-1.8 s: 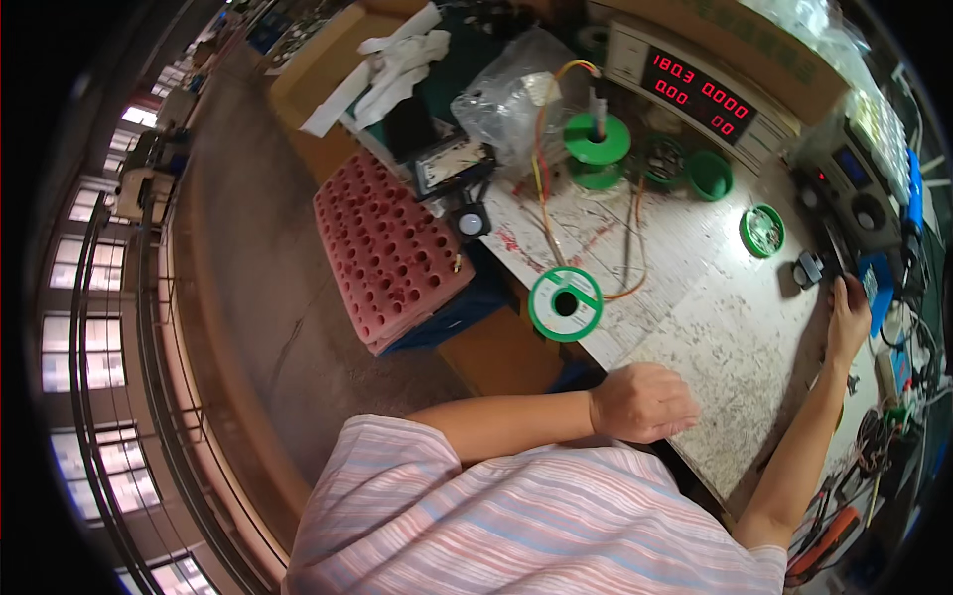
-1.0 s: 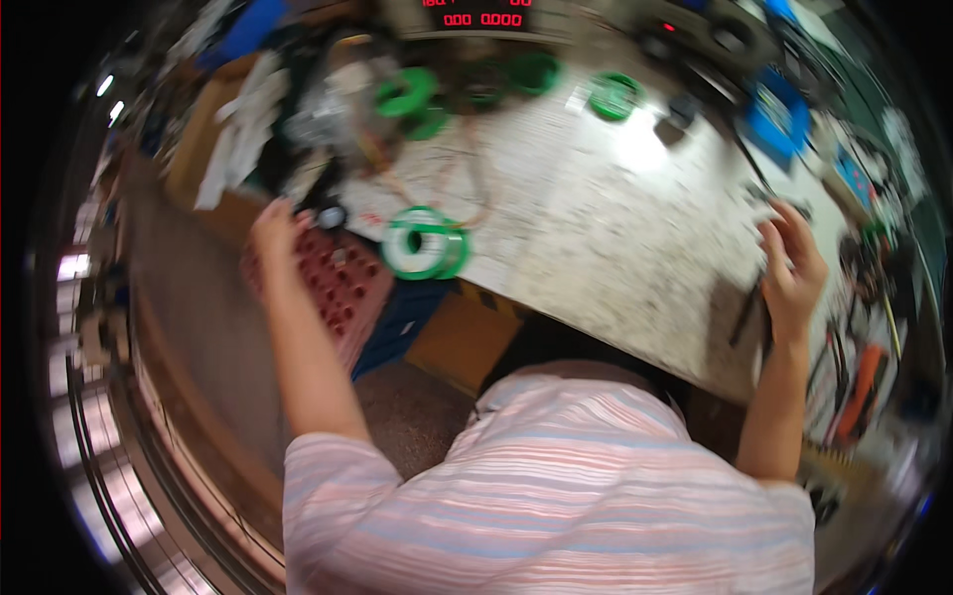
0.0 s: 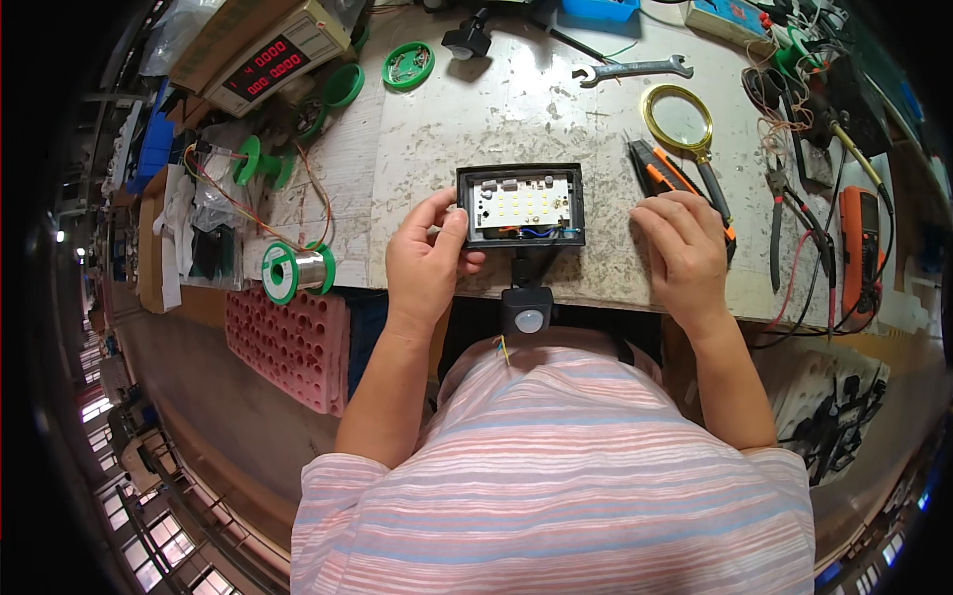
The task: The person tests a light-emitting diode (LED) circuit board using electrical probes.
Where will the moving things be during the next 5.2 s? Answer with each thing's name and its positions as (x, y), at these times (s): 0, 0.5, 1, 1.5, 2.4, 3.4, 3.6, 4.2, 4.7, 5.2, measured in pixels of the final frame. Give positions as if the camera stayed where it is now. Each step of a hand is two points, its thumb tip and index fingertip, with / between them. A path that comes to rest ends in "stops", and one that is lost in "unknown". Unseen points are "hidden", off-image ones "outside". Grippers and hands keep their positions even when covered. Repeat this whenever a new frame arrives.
black LED floodlight with motion sensor: (520, 207) (525, 212) (535, 213) (539, 220) (539, 221) (532, 223) (534, 224) stops
black tweezers: (642, 174) (642, 174) (642, 174) (642, 174) (642, 174) (642, 174) (635, 165) (581, 194) (610, 204) (603, 200)
left hand: (460, 210)/(462, 191) (465, 225)/(454, 197) (498, 241)/(477, 194) (500, 250)/(507, 232) (498, 250)/(508, 232) (527, 275)/(516, 223) stops
right hand: (648, 229)/(641, 211) (593, 257)/(592, 224) (563, 255)/(575, 206) (543, 268)/(559, 220) (550, 270)/(566, 226) (649, 194)/(649, 163) (637, 197)/(631, 150) (573, 206)/(574, 186) (570, 211)/(579, 197) (562, 208)/(571, 196)

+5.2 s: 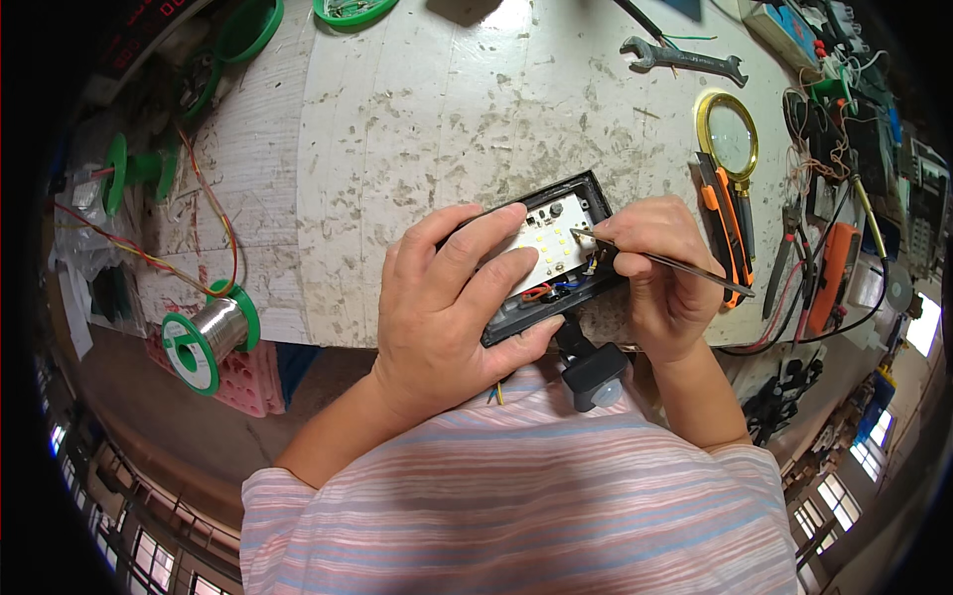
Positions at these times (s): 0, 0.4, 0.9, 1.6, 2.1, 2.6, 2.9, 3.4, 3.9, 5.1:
black tweezers: (666, 262) (673, 253) (671, 252) (681, 248) (678, 246) (672, 245) (675, 240) (657, 263) (657, 266) (648, 282)
right hand: (607, 260)/(616, 239) (616, 252)/(627, 232) (612, 257)/(623, 232) (623, 251)/(629, 232) (627, 249)/(631, 236) (619, 253)/(624, 233) (619, 251)/(621, 235) (600, 273)/(607, 253) (602, 273)/(609, 260) (591, 296)/(600, 272)

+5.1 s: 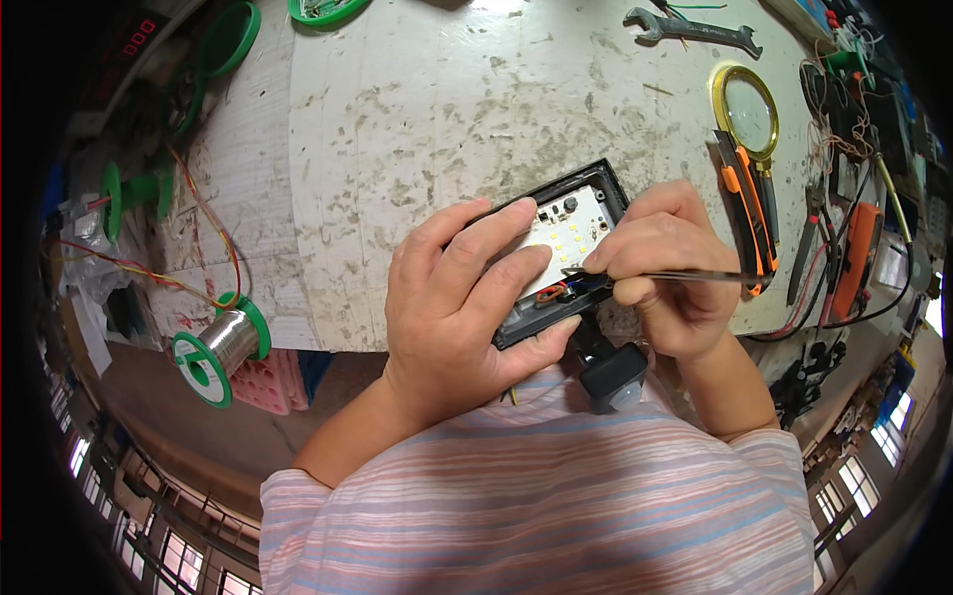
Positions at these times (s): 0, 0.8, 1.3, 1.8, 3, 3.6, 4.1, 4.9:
black LED floodlight with motion sensor: (563, 247) hidden hidden (555, 250) (629, 312) (600, 267) (698, 400) (533, 259)
black tweezers: (667, 275) (682, 255) (676, 273) (668, 271) (794, 196) stops
right hand: (606, 292)/(615, 266) (623, 270)/(629, 249) (616, 284)/(623, 261) (610, 280)/(612, 266) (663, 321)/(673, 244) (594, 322)/(587, 316) (746, 410)/(768, 369) (625, 238)/(606, 176)

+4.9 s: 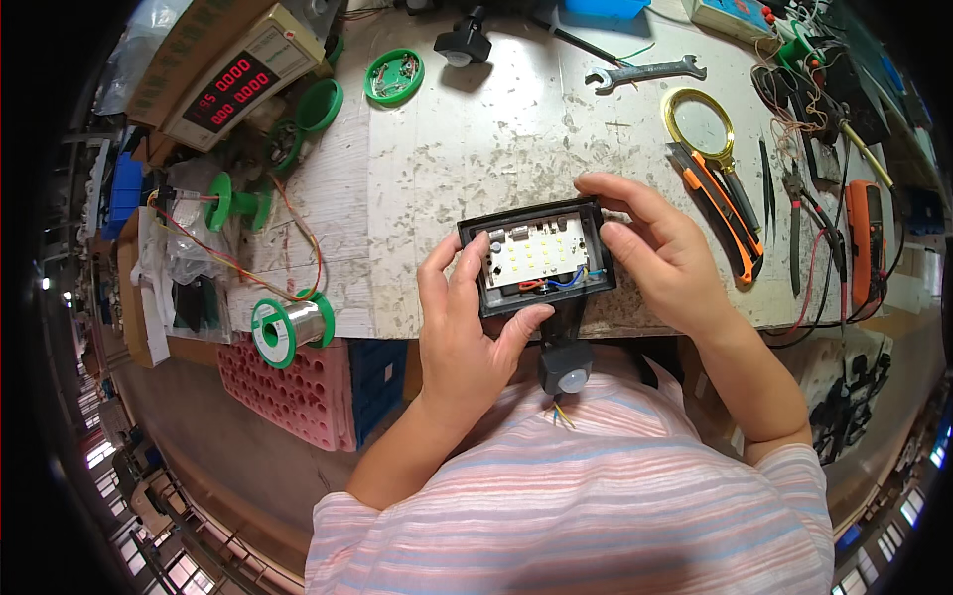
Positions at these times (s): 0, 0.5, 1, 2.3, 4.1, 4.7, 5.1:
black LED floodlight with motion sensor: (536, 256) (536, 246) (533, 246) (553, 242) (546, 253) stops
left hand: (546, 312)/(483, 237) (543, 304)/(527, 267) (549, 308)/(532, 273) (533, 305)/(520, 276) (468, 273)/(463, 253) (550, 235)/(541, 197) (558, 218)/(549, 196)
right hand: (601, 232)/(582, 190) (574, 265)/(582, 241) (576, 283)/(586, 244) (600, 236)/(613, 223) unknown

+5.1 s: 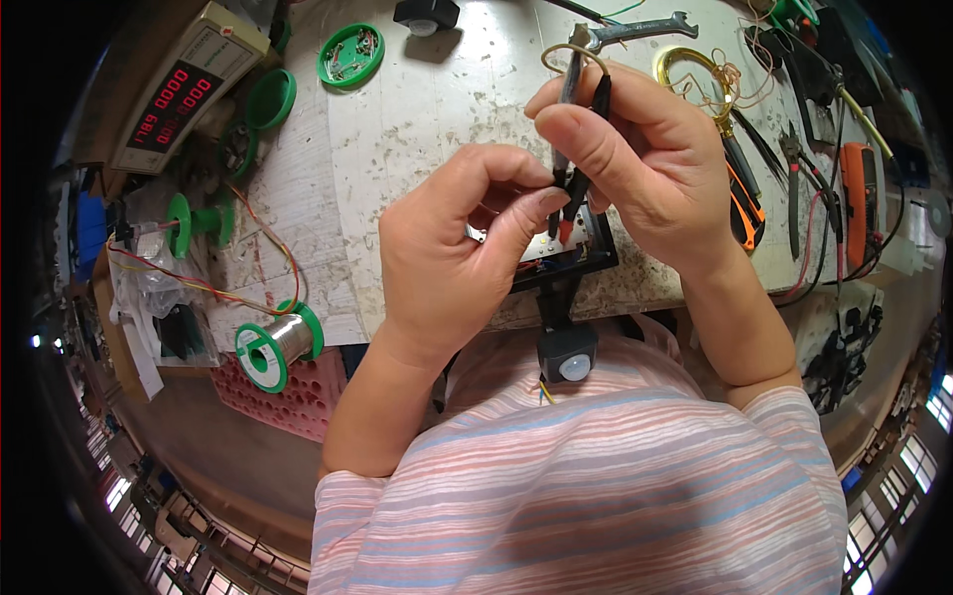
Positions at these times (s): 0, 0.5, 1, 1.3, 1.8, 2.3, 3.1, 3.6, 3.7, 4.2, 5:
black test probe with red tip: (587, 156) (553, 174) (453, 215) (449, 213) (452, 211) (451, 202) (449, 194) (454, 210) (454, 212) (456, 231) (460, 240)
black and blue pen-style test probe: (567, 119) (581, 119) (659, 179) (647, 180) (641, 175) (642, 166) (641, 158) (638, 163) (640, 163) (645, 184) (641, 177)
left hand: (556, 201)/(544, 177) (550, 203)/(529, 172) (493, 221)/(474, 194) (487, 217)/(470, 194) (490, 215)/(474, 193) (485, 211)/(469, 189) (480, 202)/(467, 183) (488, 211)/(471, 193) (487, 213)/(474, 197) (494, 228)/(478, 215) (500, 230)/(480, 218)
right hand: (548, 126)/(539, 110) (565, 171)/(536, 112) (664, 175)/(656, 154) (650, 174)/(637, 160) (646, 164)/(635, 153) (644, 153)/(632, 144) (636, 144)/(622, 139) (635, 152)/(619, 147) (635, 153)/(620, 149) (639, 181)/(624, 170) (639, 176)/(627, 163)

